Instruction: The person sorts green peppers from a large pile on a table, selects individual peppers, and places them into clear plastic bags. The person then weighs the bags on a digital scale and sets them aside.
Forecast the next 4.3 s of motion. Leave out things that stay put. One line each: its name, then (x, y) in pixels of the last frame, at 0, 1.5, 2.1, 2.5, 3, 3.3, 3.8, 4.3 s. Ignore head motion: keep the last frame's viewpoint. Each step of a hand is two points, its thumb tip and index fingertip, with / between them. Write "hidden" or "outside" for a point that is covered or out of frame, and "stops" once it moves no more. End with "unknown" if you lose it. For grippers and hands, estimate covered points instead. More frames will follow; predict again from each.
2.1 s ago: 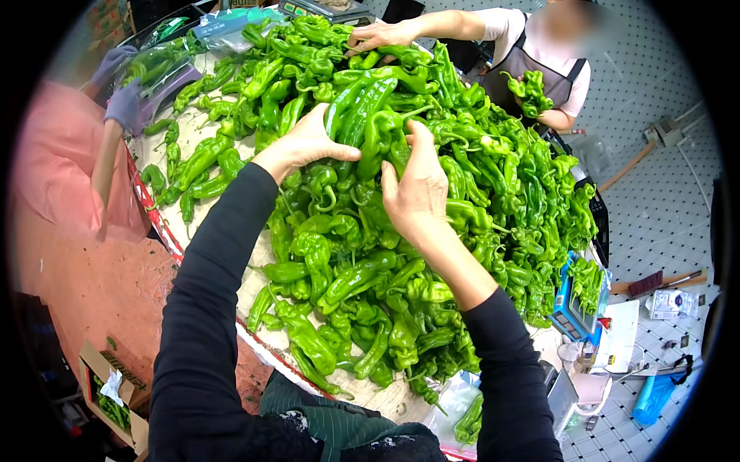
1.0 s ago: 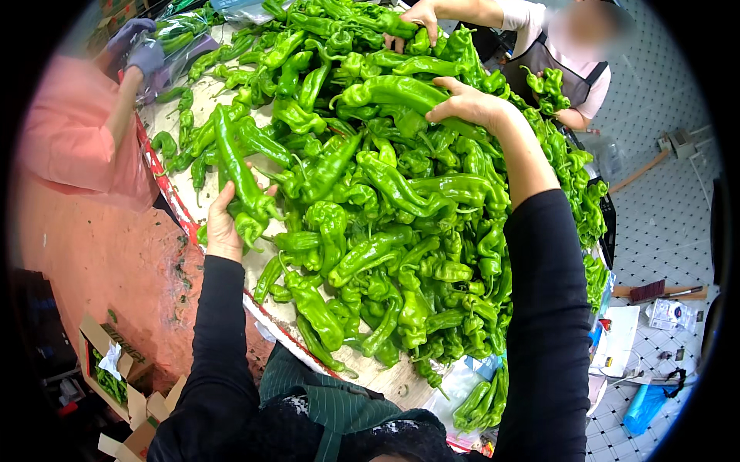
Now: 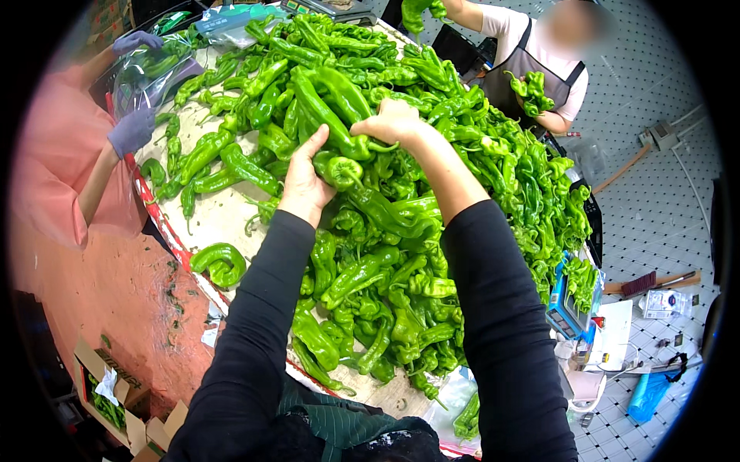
bunch of green peppers: (327, 121) (544, 290) (610, 284) (596, 173) hidden hidden hidden hidden
left hand: (323, 125)/(338, 124) (541, 332)/(562, 267) (586, 317)/(607, 270) (616, 147)/(622, 147) (559, 129)/(552, 129) (522, 128)/(508, 121) (359, 218)/(367, 162) (368, 309)/(368, 273)
right hand: (349, 135)/(383, 116) (531, 317)/(514, 288) (595, 306)/(592, 278) (621, 152)/(629, 146) (553, 126)/(555, 125) (556, 136)/(561, 135) (457, 226)/(444, 187) (487, 253)/(494, 242)

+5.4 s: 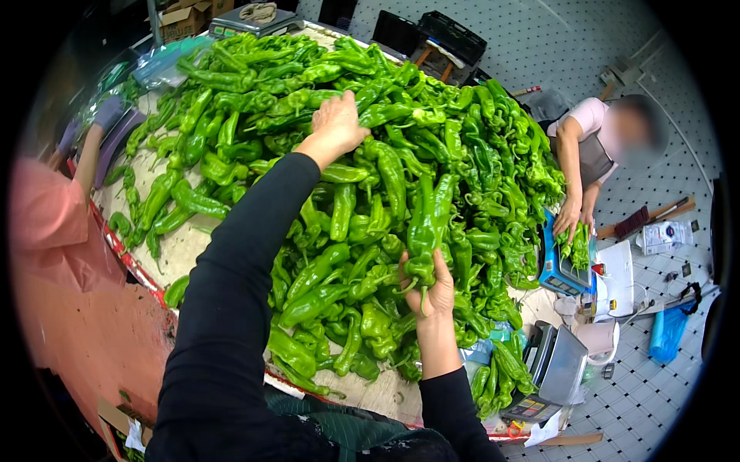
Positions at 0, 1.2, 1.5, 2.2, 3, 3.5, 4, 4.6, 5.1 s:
bunch of green peppers: (428, 225) (414, 221) (410, 221) (460, 202) (579, 127) hidden hidden hidden hidden
pair of green peppers: hidden (346, 189) (335, 190) (440, 209) hidden hidden hidden hidden hidden
bunch of green peppers: (295, 352) (295, 352) (295, 352) (295, 352) (295, 352) (295, 352) (295, 352) (286, 353) (186, 291)
left hand: (363, 132)/(348, 102) (327, 159)/(360, 174) (312, 155)/(355, 164) (469, 285)/(434, 198) (371, 254)/(372, 227) (231, 214)/(224, 196) (212, 313)/(190, 289) (269, 345)/(276, 338) (178, 288)/(184, 283)
right hand: (436, 249)/(425, 242) (408, 239)/(409, 222) (419, 238)/(414, 224) (429, 256)/(463, 218) (580, 126)/(578, 124) (551, 115)/(562, 112) (340, 170)/(314, 147) (306, 271)/(287, 252) (339, 331)/(336, 312)

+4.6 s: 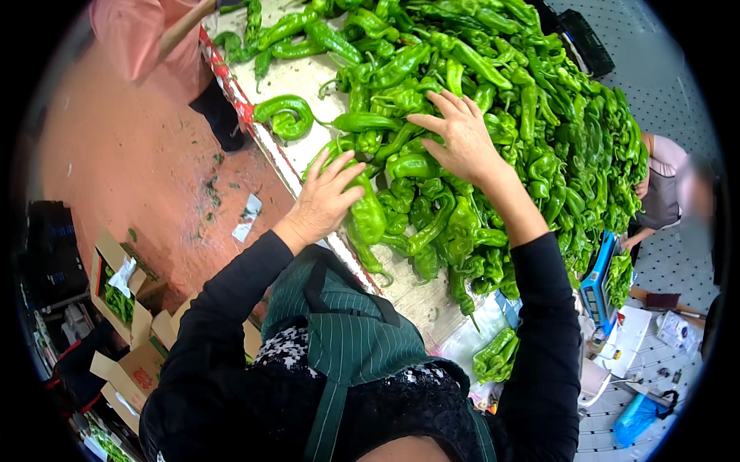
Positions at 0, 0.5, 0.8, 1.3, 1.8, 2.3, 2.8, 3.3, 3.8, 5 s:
bunch of green peppers: (364, 208) (286, 109) (304, 109) (340, 100) (373, 110) (330, 102) (335, 100) (413, 133) (458, 157) (455, 119)
smooth green pepper: (416, 166) (416, 166) (416, 166) (436, 165) (329, 124) (314, 118) (313, 117) hidden hidden hidden
curved green pepper: (434, 142) (434, 142) (434, 142) (434, 142) (434, 142) (440, 144) (496, 163) hidden hidden hidden
thick green pepper: (399, 66) (399, 66) (399, 66) (399, 66) (399, 66) (399, 66) (399, 66) (399, 66) (410, 67) (454, 111)
left hand: (344, 198)/(357, 192) (277, 105)/(283, 105) (305, 105)/(313, 105) (342, 112)/(354, 103) (339, 136)/(365, 122) (320, 94)/(346, 99) (327, 117)/(348, 105) (384, 213)/(395, 126) (412, 90)/(399, 68) (406, 140)/(443, 148)
right hand: (425, 139)/(417, 114) (431, 208)/(440, 186) (430, 189)/(413, 195) (410, 175)/(417, 158) (309, 163)/(359, 133) (394, 162)/(440, 141) (490, 191)/(492, 190) (372, 171)/(446, 158) (453, 190)/(452, 169) (438, 174)/(465, 158)

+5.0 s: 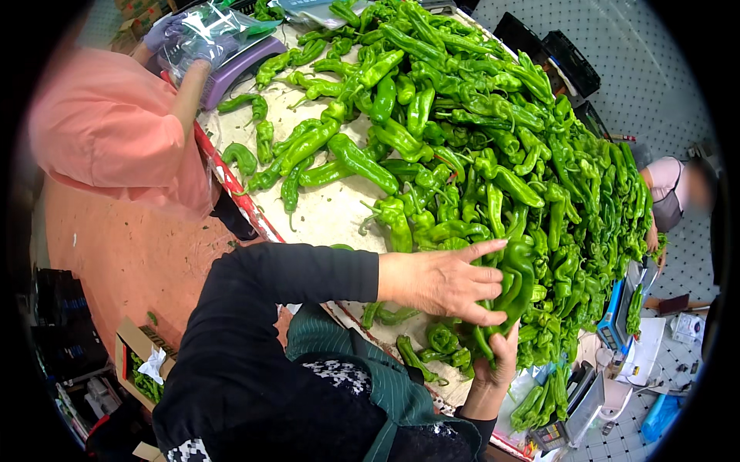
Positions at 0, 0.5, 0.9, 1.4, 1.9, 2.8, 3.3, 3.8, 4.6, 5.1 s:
bunch of green peppers: (509, 283) (507, 283) (506, 289) (498, 291) (497, 287) (496, 294) (501, 300) (490, 224) (608, 281) (673, 269)
pair of long green peppers: (306, 144) (321, 132) (323, 122) (332, 124) (327, 130) (342, 134) (331, 167) (385, 177) (611, 251) hidden
left hand: (467, 305)/(501, 317) (339, 132)/(316, 109) (342, 135)/(309, 126) (352, 131)/(315, 121) (379, 158)/(311, 138) (384, 146)/(325, 140) (325, 167)/(333, 160) (387, 196)/(380, 157) (593, 258)/(588, 214) (697, 235)/(703, 223)
right hand: (495, 337)/(507, 289) (512, 329)/(522, 276) (508, 330)/(519, 280) (506, 330)/(495, 283) (506, 331)/(496, 286) (504, 331)/(495, 288) (510, 345)/(513, 288) (471, 280)/(516, 217) (605, 311)/(618, 291) (697, 276)/(699, 261)

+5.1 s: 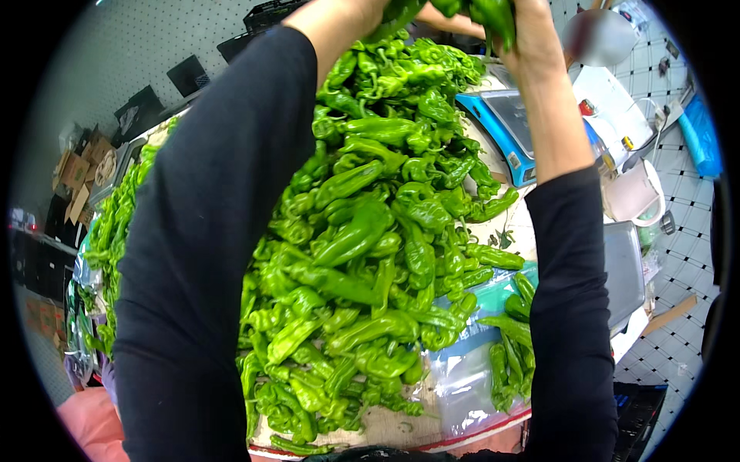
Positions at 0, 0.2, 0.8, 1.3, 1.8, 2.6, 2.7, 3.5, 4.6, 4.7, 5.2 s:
bunch of green peppers: (457, 14) (433, 22) (400, 37) hidden hidden hidden hidden hidden hidden hidden hidden
bunch of long green peppers: hidden hidden hidden hidden hidden hidden hidden hidden (112, 276) (123, 299) (141, 298)
left hand: outside outside (401, 20)/(384, 6) (167, 199)/(162, 173) (151, 376)/(143, 362) (171, 407)/(164, 399) (170, 399)/(162, 391) (155, 276)/(135, 271) (154, 286)/(165, 309) (149, 292)/(156, 302) (147, 317)/(155, 319)
right hand: outside outside (417, 12)/(444, 12) (438, 40)/(453, 47) (446, 31)/(461, 43) (454, 40)/(462, 43) (458, 40)/(464, 45) (123, 280)/(122, 259) (132, 294)/(134, 281) (139, 308)/(143, 293) (151, 313)/(157, 297)

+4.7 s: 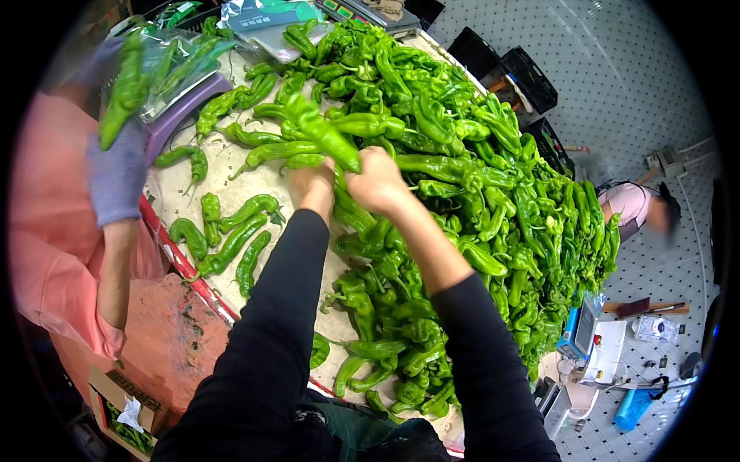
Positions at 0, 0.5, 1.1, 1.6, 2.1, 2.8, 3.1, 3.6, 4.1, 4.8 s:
bunch of long green peppers: (324, 133) (324, 151) (392, 213) (426, 285) (392, 302) (497, 313) (486, 319) (462, 340) (454, 341) (449, 337)
pair of light green peppers: hidden (314, 200) (301, 208) (315, 225) (369, 310) hidden hidden hidden hidden hidden
left hand: (329, 152)/(304, 159) (311, 175)/(289, 173) (286, 169)/(327, 138) (319, 197)/(327, 163) (393, 374)/(410, 384) (440, 361)/(505, 373) (443, 338)/(502, 328) (437, 336)/(474, 331) (458, 271)/(472, 251) (429, 170)/(442, 135)
right hand: (349, 175)/(358, 164) (325, 180)/(342, 173) (414, 265)/(399, 244) (439, 310)/(414, 308) (425, 341)/(400, 323) (497, 355)/(489, 323) (498, 342)/(487, 316) (485, 366)/(467, 327) (485, 354)/(456, 321) (482, 357)/(451, 326)

